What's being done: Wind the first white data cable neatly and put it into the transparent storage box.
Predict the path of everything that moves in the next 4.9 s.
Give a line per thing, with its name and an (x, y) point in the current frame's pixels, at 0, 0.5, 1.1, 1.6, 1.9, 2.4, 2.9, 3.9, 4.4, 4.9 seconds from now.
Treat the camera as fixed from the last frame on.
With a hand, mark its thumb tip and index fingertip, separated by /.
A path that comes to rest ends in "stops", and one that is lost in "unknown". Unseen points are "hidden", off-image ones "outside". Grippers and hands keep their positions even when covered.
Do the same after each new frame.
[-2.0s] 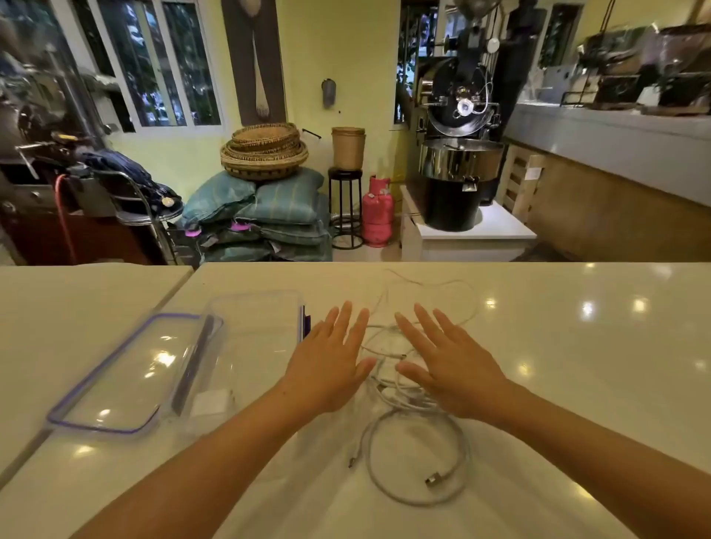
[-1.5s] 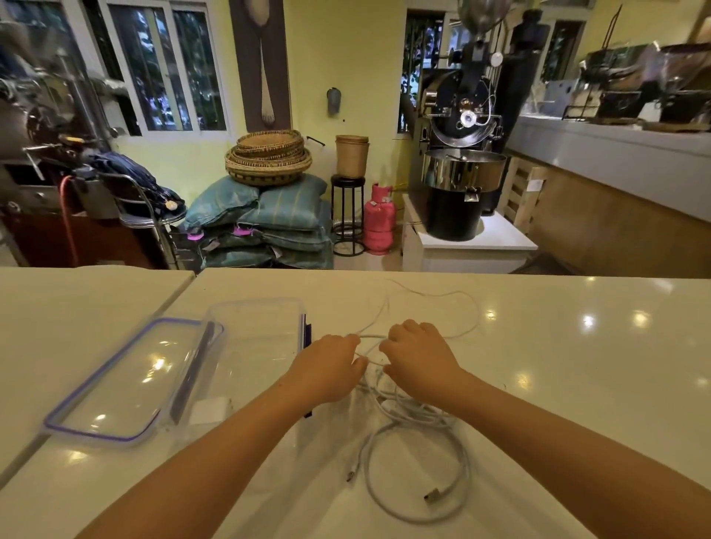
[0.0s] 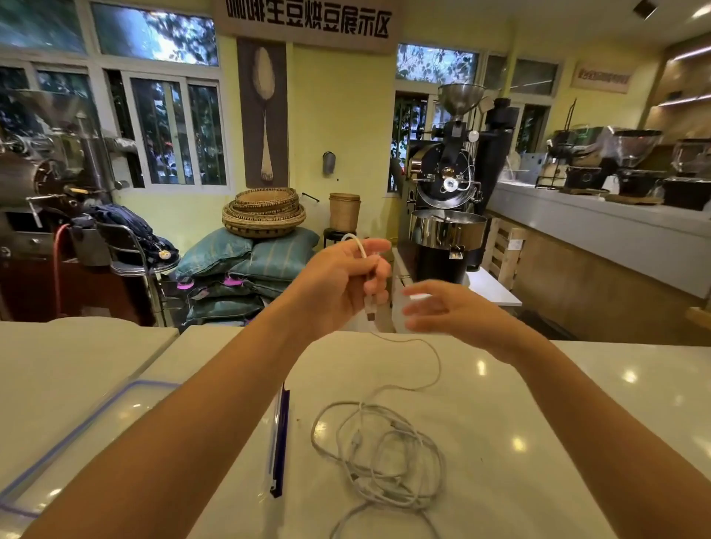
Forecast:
white data cable: (372, 306) (398, 267) (373, 254) (406, 241) (393, 246) (327, 247) (376, 259) (346, 252) (382, 256) (352, 217)
left hand: (380, 258)/(395, 247) (410, 209)/(422, 226) (377, 237)/(386, 256) (412, 238)/(431, 259) (406, 201)/(410, 226) (342, 209)/(351, 235) (382, 250)/(397, 276) (358, 242)/(363, 273) (396, 252)/(403, 272) (379, 212)/(386, 234)
right hand: (400, 326)/(389, 293) (353, 289)/(342, 305) (391, 240)/(389, 249) (397, 199)/(403, 203) (370, 261)/(373, 267) (346, 269)/(345, 282) (382, 196)/(388, 198) (357, 264)/(360, 279) (384, 210)/(389, 218) (327, 297)/(320, 309)

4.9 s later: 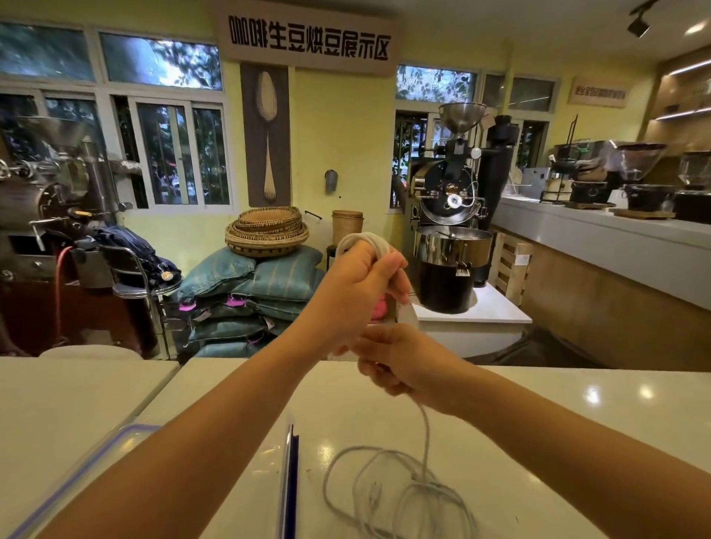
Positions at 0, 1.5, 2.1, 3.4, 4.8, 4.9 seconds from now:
white data cable: (372, 256) (375, 293) (365, 322) (390, 351) (384, 342) (385, 343)
left hand: (401, 248)/(411, 274) (389, 265)/(404, 283) (386, 312)/(384, 338) (383, 315)/(387, 339) (362, 303)/(367, 334) (369, 310)/(373, 328)
right hand: (344, 342)/(336, 358) (353, 341)/(356, 369) (355, 343)/(355, 358) (391, 310)/(399, 328) (379, 311)/(364, 319) (368, 333)/(361, 328)

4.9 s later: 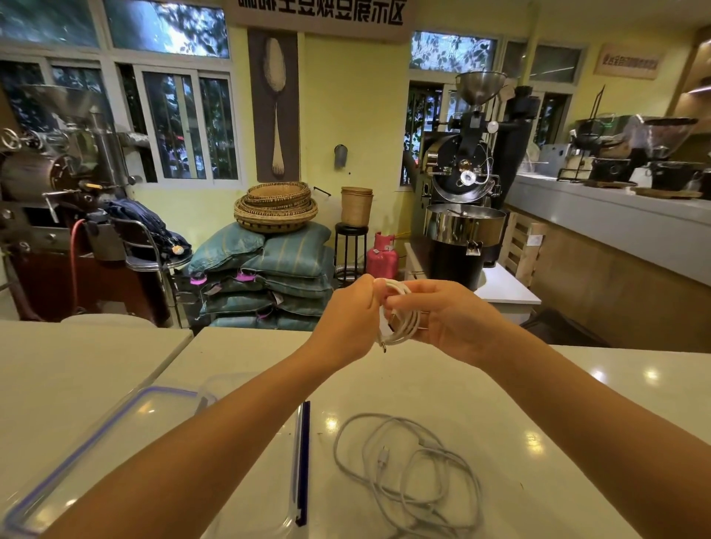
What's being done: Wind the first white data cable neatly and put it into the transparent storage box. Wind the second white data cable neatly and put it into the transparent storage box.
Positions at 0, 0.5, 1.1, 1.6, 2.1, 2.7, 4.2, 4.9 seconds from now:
white data cable: (399, 312) (397, 324) (367, 338) (332, 350) (290, 350) (271, 353) (241, 431) hidden
left hand: (384, 279)/(386, 298) (387, 282)/(384, 307) (375, 301)/(370, 319) (342, 322)/(340, 325) (297, 322)/(297, 325) (266, 336)/(267, 332) (237, 401)/(237, 393) (338, 374)/(337, 376)
right hand: (382, 302)/(375, 296) (388, 290)/(386, 308) (364, 308)/(361, 319) (333, 325)/(331, 335) (291, 331)/(293, 339) (271, 338)/(275, 331) (253, 408)/(258, 399) (362, 372)/(367, 360)

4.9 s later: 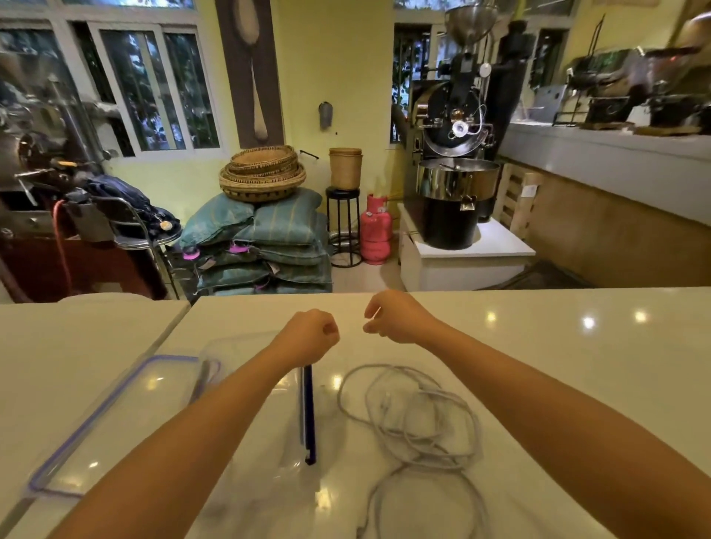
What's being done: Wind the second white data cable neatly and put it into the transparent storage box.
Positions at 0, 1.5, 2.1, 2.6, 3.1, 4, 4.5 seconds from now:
white data cable: (421, 419) (439, 337) (437, 324) (444, 313) (408, 299) (410, 260) (423, 241)
left hand: (335, 328)/(335, 330) (428, 281)/(444, 287) (448, 291)/(465, 258) (446, 231)/(483, 245) (427, 209)/(451, 206) (440, 252)/(456, 273) (436, 246)/(444, 272)
right hand: (360, 324)/(363, 313) (424, 270)/(417, 270) (413, 267)/(402, 268) (417, 231)/(406, 204) (368, 305)/(360, 309) (450, 191)/(450, 215) (460, 132)/(479, 138)

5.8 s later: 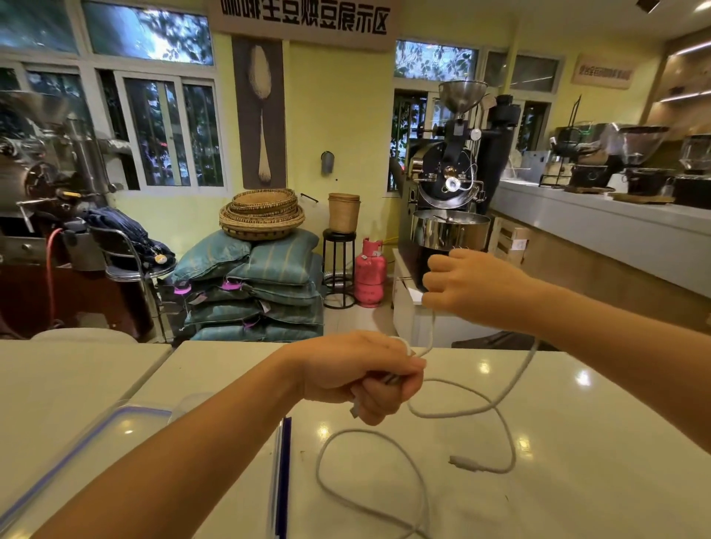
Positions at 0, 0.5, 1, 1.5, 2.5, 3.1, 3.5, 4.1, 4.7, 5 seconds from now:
white data cable: (417, 367) (413, 334) (354, 302) (362, 294) (441, 338) (411, 318) (373, 304) (413, 363) (428, 342) (423, 348)
left hand: (429, 367)/(410, 395) (433, 270)/(403, 307) (362, 227)/(367, 255) (392, 261)/(390, 295) (480, 352)/(424, 354) (429, 256)/(432, 281) (409, 266)/(409, 299) (432, 381)/(411, 401) (464, 341)/(433, 360) (448, 287)/(444, 316)
right hand: (453, 309)/(436, 301) (379, 319)/(365, 338) (332, 339)/(310, 345) (386, 335)/(378, 338) (443, 336)/(427, 329) (378, 345)/(370, 370) (375, 362)/(359, 373) (469, 341)/(464, 347) (434, 330)/(424, 323) (412, 351)/(385, 332)

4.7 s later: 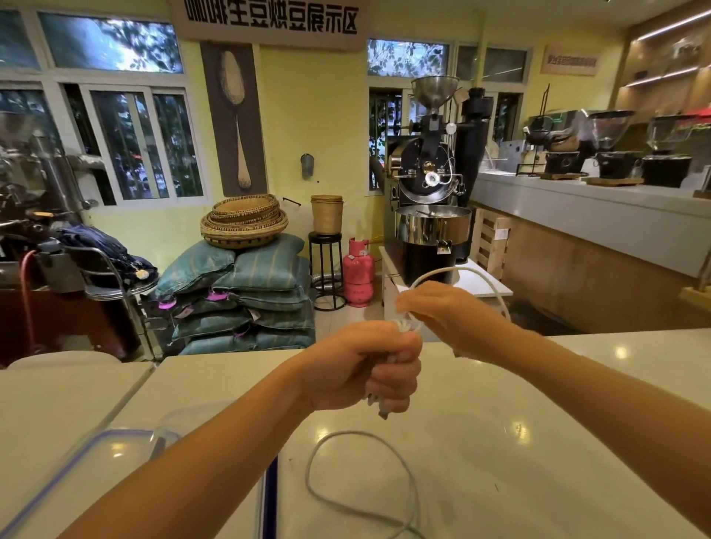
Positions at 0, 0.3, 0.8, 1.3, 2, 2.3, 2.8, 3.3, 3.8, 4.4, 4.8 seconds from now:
white data cable: (402, 339) (398, 346) (357, 305) (373, 345) (393, 385) (390, 353) (372, 328) (363, 336) (372, 342) (383, 323) (373, 314)
left hand: (430, 337)/(402, 357) (415, 283)/(411, 313) (386, 276)/(400, 309) (403, 348)/(399, 377) (421, 400)/(390, 410) (416, 349)/(381, 357) (378, 281)/(373, 310) (360, 291)/(370, 316) (362, 295)/(364, 327) (370, 278)/(372, 313) (355, 269)/(365, 304)
right hand: (411, 326)/(401, 320) (390, 349)/(363, 333) (341, 373)/(328, 388) (390, 374)/(386, 391) (453, 396)/(449, 392) (409, 382)/(415, 379) (394, 325)/(380, 334) (390, 326)/(385, 338) (400, 335)/(396, 345) (396, 305)/(376, 306) (395, 304)/(371, 308)

